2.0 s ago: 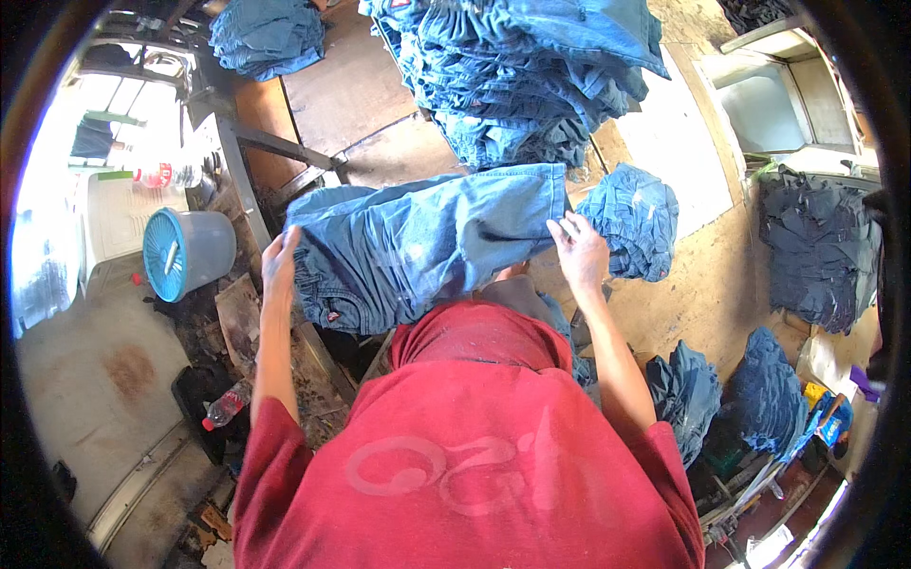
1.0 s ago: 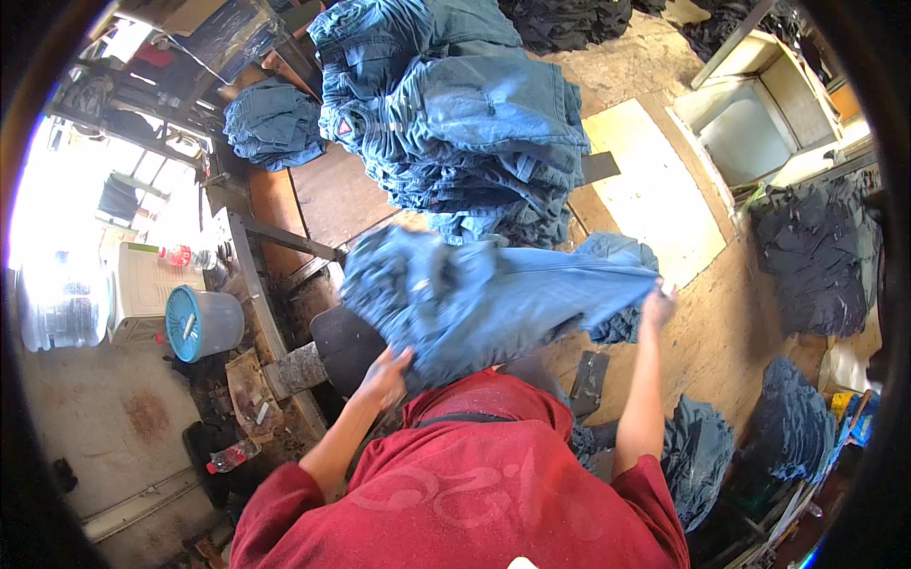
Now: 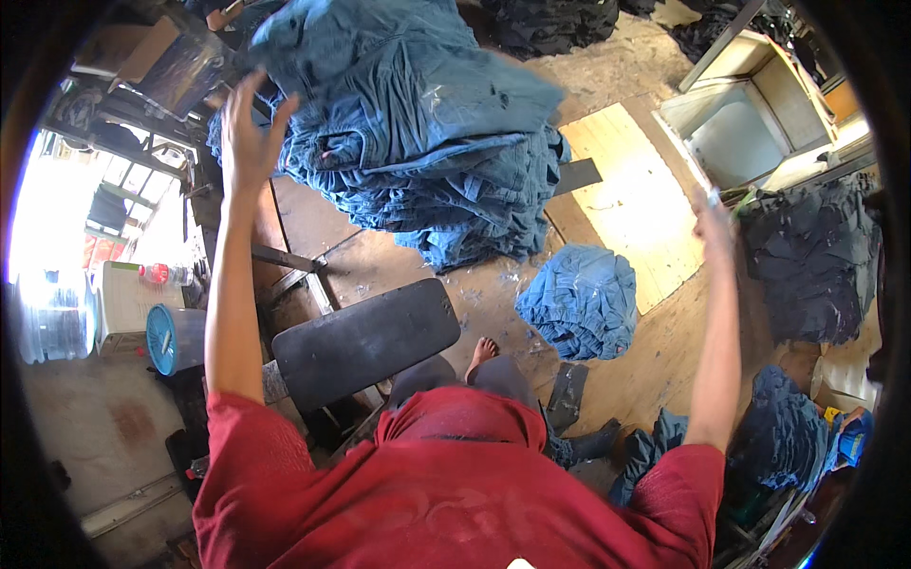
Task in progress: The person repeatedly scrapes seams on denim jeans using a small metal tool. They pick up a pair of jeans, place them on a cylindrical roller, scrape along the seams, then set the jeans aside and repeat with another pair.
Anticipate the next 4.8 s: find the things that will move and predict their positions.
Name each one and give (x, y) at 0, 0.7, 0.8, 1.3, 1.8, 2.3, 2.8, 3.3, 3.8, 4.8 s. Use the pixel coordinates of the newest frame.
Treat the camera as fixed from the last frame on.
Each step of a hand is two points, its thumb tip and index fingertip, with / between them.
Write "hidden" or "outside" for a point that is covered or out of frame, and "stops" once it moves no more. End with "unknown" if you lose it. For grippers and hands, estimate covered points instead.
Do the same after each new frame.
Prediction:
blue denim shorts: (579, 296) (579, 296) (584, 284) (608, 282) (549, 277) (411, 311) (396, 334) (383, 328) (354, 340) (301, 359)
small white-handled scraping tool: (713, 199) (591, 318) (603, 316) (650, 269) (608, 283) (415, 388) (474, 338) (470, 275) (466, 226) (468, 310)
left hand: (287, 97)/(252, 72) (386, 373)/(372, 349) (420, 374)/(414, 358) (606, 345)/(610, 327) (550, 319)/(539, 316) (380, 315)/(395, 314) (302, 340)/(319, 338) (352, 361)/(358, 352) (299, 360)/(305, 354) (313, 354)/(315, 330)
right hand: (697, 190)/(696, 212) (590, 333)/(597, 319) (600, 329)/(609, 317) (624, 286)/(641, 272) (576, 292)/(599, 290) (408, 405)/(424, 386) (435, 345)/(468, 336) (488, 292)/(505, 289) (455, 239)/(474, 238) (437, 307)/(453, 316)

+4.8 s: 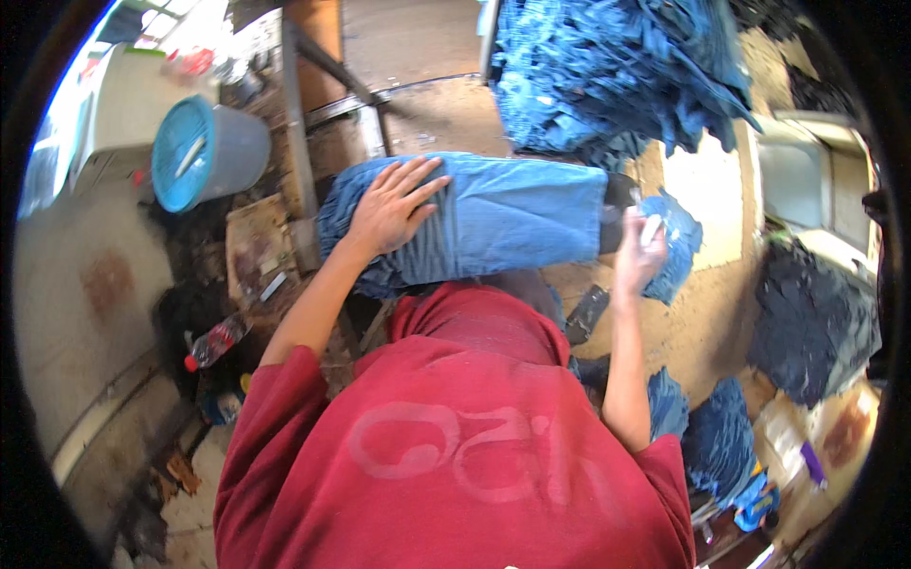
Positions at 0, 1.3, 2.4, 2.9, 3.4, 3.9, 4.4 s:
blue denim shorts: (470, 218) (474, 217) (504, 209) (490, 203) (497, 208) (488, 209) (490, 205)
small white-handled scraping tool: (651, 228) (594, 270) (619, 246) (517, 180) (515, 236) (516, 188) (519, 187)
left hand: (432, 206)/(447, 177) (498, 167)/(475, 166) (522, 171)/(507, 164) (513, 170)/(505, 163) (515, 172)/(514, 165) (514, 173)/(514, 168) (515, 172)/(521, 169)
right hand: (622, 211)/(625, 224) (582, 253)/(596, 261) (608, 245)/(618, 246) (516, 192)/(517, 179) (514, 245)/(518, 225) (516, 206)/(517, 194) (519, 199)/(520, 186)

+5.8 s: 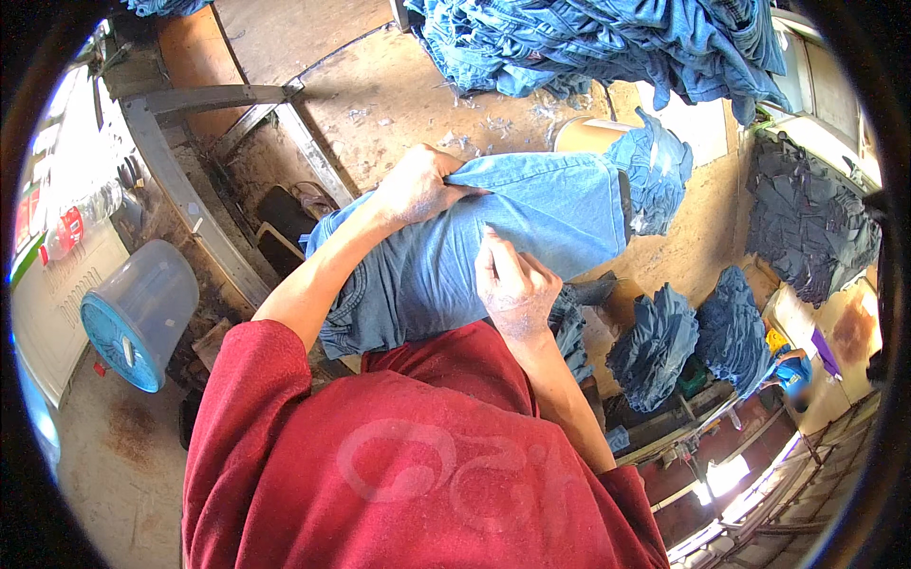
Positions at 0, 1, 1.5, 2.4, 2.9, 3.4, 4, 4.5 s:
small white-handled scraping tool: (488, 232) (494, 236) (497, 238) (485, 237) (487, 267) (520, 234) (543, 233) (529, 238)
left hand: (478, 195)/(475, 183) (482, 195)/(468, 184) (480, 193)/(478, 181) (478, 191)/(474, 180) (481, 190)/(462, 176) (457, 260)/(457, 235) (445, 271)/(440, 266) (447, 277)/(439, 270)
right hand: (491, 247)/(490, 235) (499, 249)/(497, 243) (501, 252)/(499, 248) (489, 255)/(485, 246) (492, 284)/(490, 271) (511, 250)/(521, 240) (523, 243)/(531, 238) (496, 246)/(499, 245)

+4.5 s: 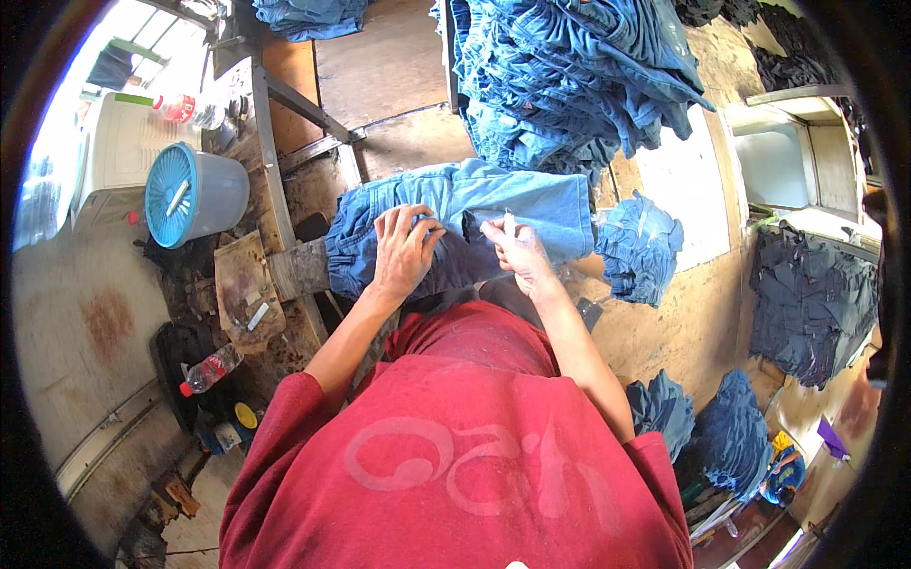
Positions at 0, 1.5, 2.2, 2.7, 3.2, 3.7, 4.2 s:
small white-handled scraping tool: (510, 225) (515, 231) (516, 237) (516, 239) (521, 242) (525, 245) (507, 262)
left hand: (441, 235)/(436, 223) (469, 238)/(471, 245) (481, 243)/(476, 250) (484, 247)/(479, 253) (483, 247)/(476, 258) (471, 276)/(477, 245) (454, 293)/(473, 235)
right hand: (483, 225)/(486, 230) (499, 223)/(510, 243) (501, 233)/(513, 253) (502, 236)/(516, 256) (504, 238)/(515, 257) (517, 241)/(525, 250) (511, 252)/(519, 258)

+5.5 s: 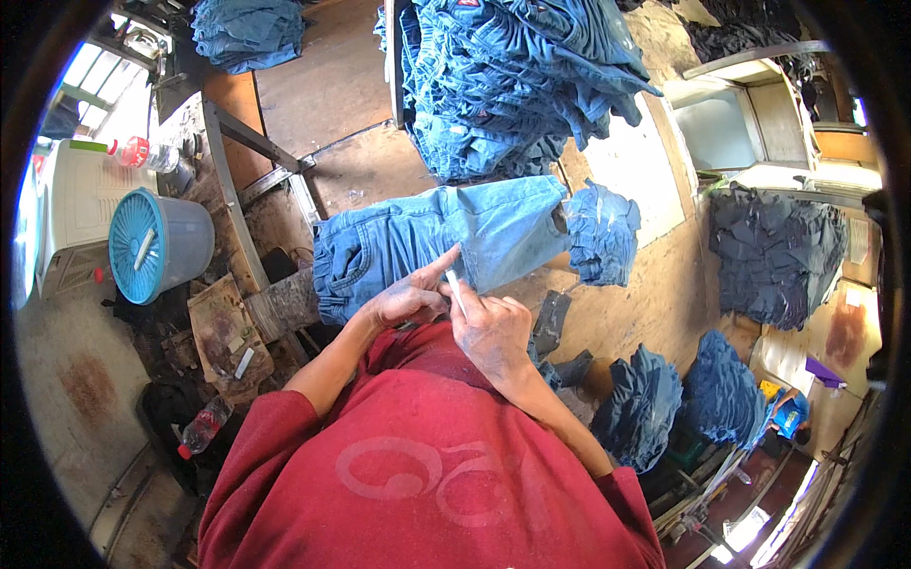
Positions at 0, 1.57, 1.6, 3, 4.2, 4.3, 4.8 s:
small white-handled scraping tool: (455, 289) (515, 279) (513, 280) (500, 259) (466, 287) (477, 283) (572, 257)
left hand: (439, 313)/(456, 248) (456, 281)/(458, 255) (457, 279)/(460, 259) (456, 273)/(457, 279) (439, 314)/(445, 252) (437, 314)/(446, 251) (342, 219)/(318, 222)
right hand: (462, 293)/(467, 277) (512, 274)/(517, 270) (511, 276)/(516, 272) (478, 273)/(476, 275) (468, 293)/(472, 288) (479, 292)/(481, 286) (554, 258)/(569, 248)

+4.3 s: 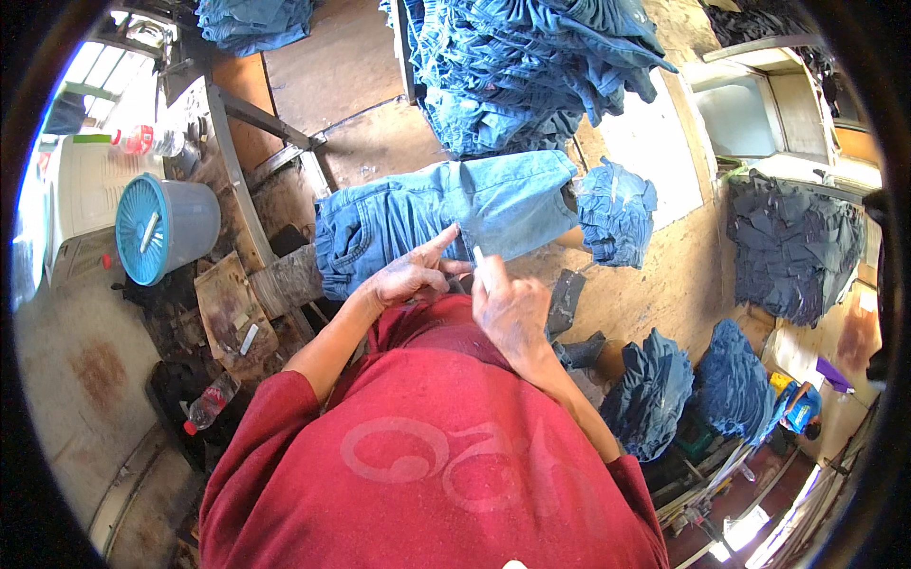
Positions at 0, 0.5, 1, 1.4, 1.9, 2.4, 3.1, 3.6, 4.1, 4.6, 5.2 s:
blue denim shorts: (441, 213) (447, 220) (447, 222) (463, 212) (478, 208) (477, 203) (551, 155) (480, 196) (482, 196) (467, 210) (410, 224)
small white-handled scraping tool: (480, 259) (582, 235) (578, 236) (584, 189) (616, 172) (596, 175) (553, 225) (442, 274) (605, 139) (596, 163) (562, 239)
left hand: (440, 291)/(451, 226) (345, 195)/(322, 198) (359, 274)/(334, 274) (377, 285)/(365, 286) (389, 199)/(389, 190) (407, 202)/(402, 175) (486, 131)/(522, 126) (336, 223)/(406, 200) (471, 263)/(468, 248) (423, 311)/(411, 277) (400, 283)/(395, 260)
right hand: (481, 269)/(484, 262) (562, 236)/(579, 226) (575, 221)/(579, 229) (583, 179)/(583, 186) (601, 164)/(595, 174) (599, 169)/(597, 185) (545, 229)/(557, 230) (445, 281)/(452, 273) (580, 131)/(599, 133) (586, 158)/(595, 167) (540, 233)/(554, 229)

